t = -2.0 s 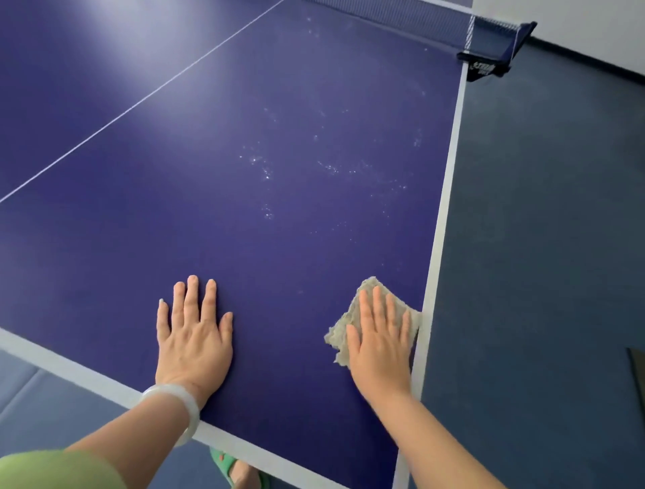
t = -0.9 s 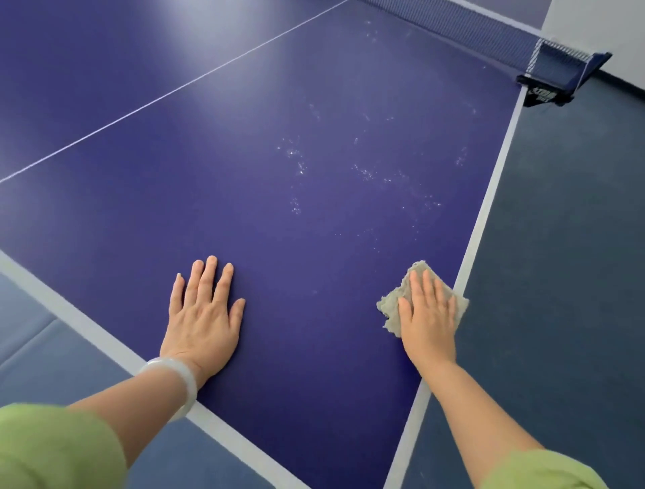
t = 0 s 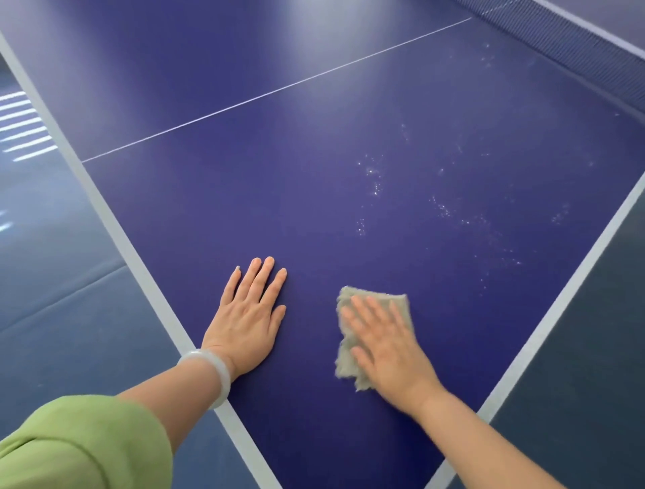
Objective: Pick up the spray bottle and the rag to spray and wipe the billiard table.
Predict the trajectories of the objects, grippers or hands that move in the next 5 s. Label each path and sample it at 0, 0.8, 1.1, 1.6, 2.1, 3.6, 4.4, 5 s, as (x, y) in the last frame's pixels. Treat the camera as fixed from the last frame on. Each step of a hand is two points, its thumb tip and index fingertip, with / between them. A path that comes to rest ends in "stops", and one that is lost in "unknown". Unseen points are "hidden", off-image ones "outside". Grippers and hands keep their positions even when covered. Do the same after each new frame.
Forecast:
gray cleaning rag: (372, 334) (444, 326) (510, 296) (527, 283) (531, 269) (406, 225) (480, 232) (486, 288)
left hand: (282, 303)/(279, 268) (389, 326)/(346, 299) (389, 323)/(344, 302) (386, 324)/(345, 300) (394, 325)/(345, 302) (404, 295)/(362, 289) (408, 291)/(362, 283) (407, 293)/(361, 283)
right hand: (359, 343)/(353, 304) (430, 333)/(429, 295) (497, 297)/(498, 266) (514, 284)/(508, 255) (519, 272)/(514, 244) (398, 236)/(379, 213) (466, 235)/(471, 207) (476, 304)/(460, 270)

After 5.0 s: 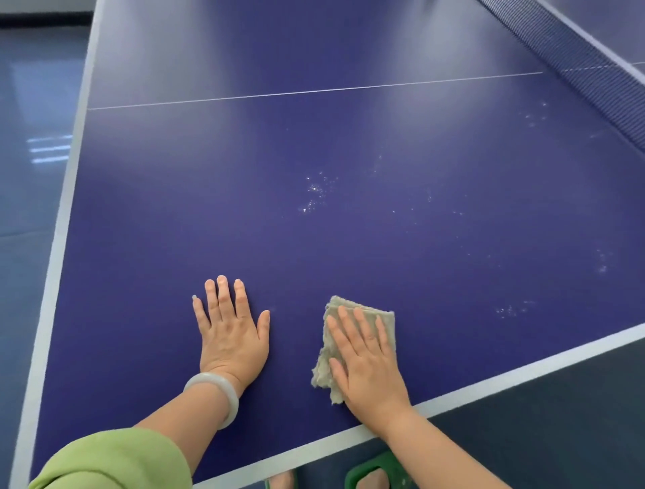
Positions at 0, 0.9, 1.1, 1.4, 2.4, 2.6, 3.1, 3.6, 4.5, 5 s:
gray cleaning rag: (355, 345) (519, 333) (559, 311) (491, 311) (459, 270) (475, 241) (399, 233) (501, 232) (550, 331) (559, 335)
left hand: (264, 311)/(234, 284) (408, 288)/(364, 259) (407, 287)/(363, 262) (404, 285)/(362, 263) (404, 285)/(363, 262) (403, 285)/(363, 262) (400, 285)/(361, 262) (401, 286)/(361, 264) (401, 289)/(364, 263) (513, 275)/(480, 245)
right hand: (336, 355)/(338, 314) (501, 344)/(492, 307) (542, 306)/(552, 283) (478, 322)/(467, 287) (446, 277)/(444, 246) (462, 248)/(459, 220) (385, 236)/(379, 210) (487, 225)/(503, 206) (532, 333)/(536, 305) (542, 339)/(540, 305)

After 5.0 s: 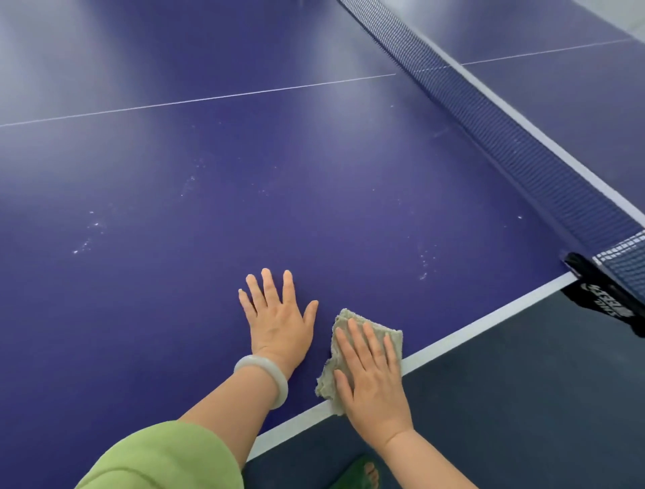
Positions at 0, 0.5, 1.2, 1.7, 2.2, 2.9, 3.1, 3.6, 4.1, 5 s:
gray cleaning rag: (361, 360) (400, 322) (408, 284) (398, 290) (391, 306) (455, 282) (466, 273) (465, 266) (513, 263) (530, 247)
left hand: (312, 299)/(282, 268) (319, 296)/(285, 273) (321, 297)/(285, 275) (316, 295)/(284, 273) (312, 297)/(284, 273) (312, 296)/(283, 274) (313, 297)/(283, 278) (372, 265)/(342, 253) (410, 254)/(369, 245) (408, 253)/(368, 243)
right hand: (342, 368)/(346, 327) (383, 328)/(388, 294) (391, 299)/(387, 264) (380, 306)/(372, 272) (372, 325)/(364, 288) (433, 288)/(438, 263) (442, 274)/(452, 252) (444, 269)/(452, 245) (494, 264)/(501, 245) (508, 245)/(521, 228)

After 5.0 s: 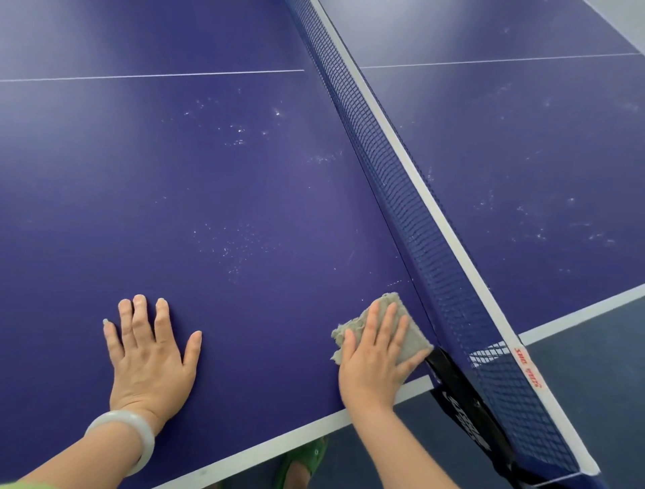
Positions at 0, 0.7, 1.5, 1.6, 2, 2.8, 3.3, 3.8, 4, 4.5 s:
gray cleaning rag: (381, 336) (375, 338) (365, 366) (384, 345) (405, 389) (397, 379) (397, 367) (392, 327) (362, 329) (370, 330)
right hand: (352, 330)/(381, 305) (348, 348)/(361, 311) (347, 387)/(341, 341) (363, 362)/(361, 318) (386, 413)/(385, 366) (373, 385)/(387, 349) (373, 366)/(391, 335) (371, 323)/(392, 295) (340, 332)/(352, 298) (342, 336)/(358, 300)

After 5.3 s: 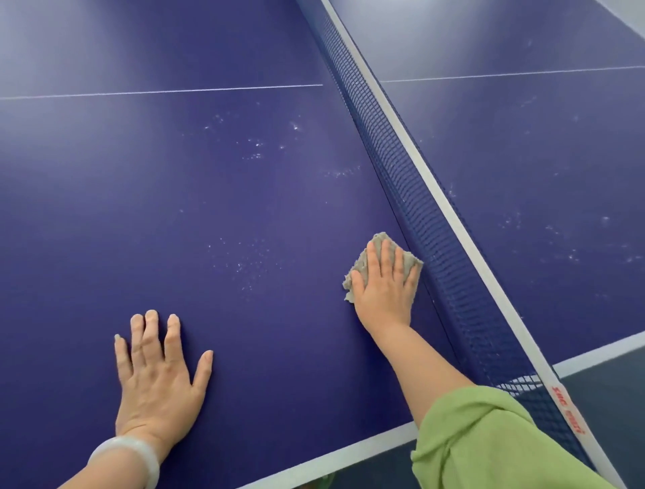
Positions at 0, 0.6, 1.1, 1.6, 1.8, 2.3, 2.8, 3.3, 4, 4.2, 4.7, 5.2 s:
gray cleaning rag: (382, 271) (380, 262) (378, 269) (329, 246) (302, 285) (287, 234) (283, 305) (356, 277) (365, 194) (327, 161) (318, 130) (314, 99)
left hand: (208, 353)/(170, 324) (207, 353)/(170, 325) (208, 346)/(173, 325) (206, 351)/(172, 323) (206, 351)/(172, 323) (206, 353)/(174, 325) (191, 350)/(170, 325) (184, 346)/(176, 323) (258, 197)/(226, 178) (256, 199)/(228, 185) (256, 205)/(229, 191) (255, 206)/(228, 191)
right hand: (358, 271)/(374, 241) (358, 268)/(368, 237) (360, 276)/(367, 244) (303, 252)/(319, 222) (274, 297)/(291, 260) (262, 237)/(278, 209) (258, 313)/(275, 276) (331, 285)/(348, 257) (343, 197)/(360, 175) (307, 164)/(320, 140) (298, 131)/(306, 110) (294, 103)/(303, 84)

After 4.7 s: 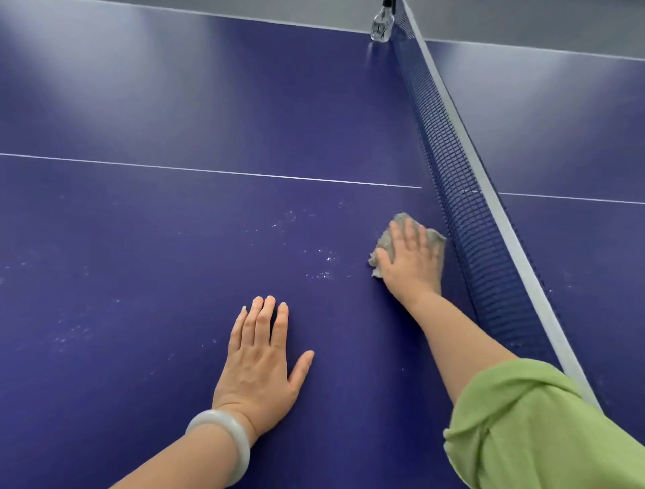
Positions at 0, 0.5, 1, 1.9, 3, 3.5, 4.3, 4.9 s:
gray cleaning rag: (407, 249) (408, 204) (359, 221) (382, 267) (394, 392) (394, 389) (330, 378) (247, 370)
left hand: (307, 353)/(279, 315) (306, 352)/(278, 314) (306, 350)/(278, 309) (309, 349)/(280, 303) (309, 350)/(279, 304) (190, 421)/(175, 363) (103, 448)/(86, 397) (102, 448)/(86, 394)
right hand: (381, 247)/(396, 220) (383, 205)/(398, 184) (330, 226)/(339, 200) (356, 259)/(379, 236) (361, 394)/(386, 352) (361, 390)/(387, 348) (296, 373)/(330, 338) (210, 372)/(244, 328)

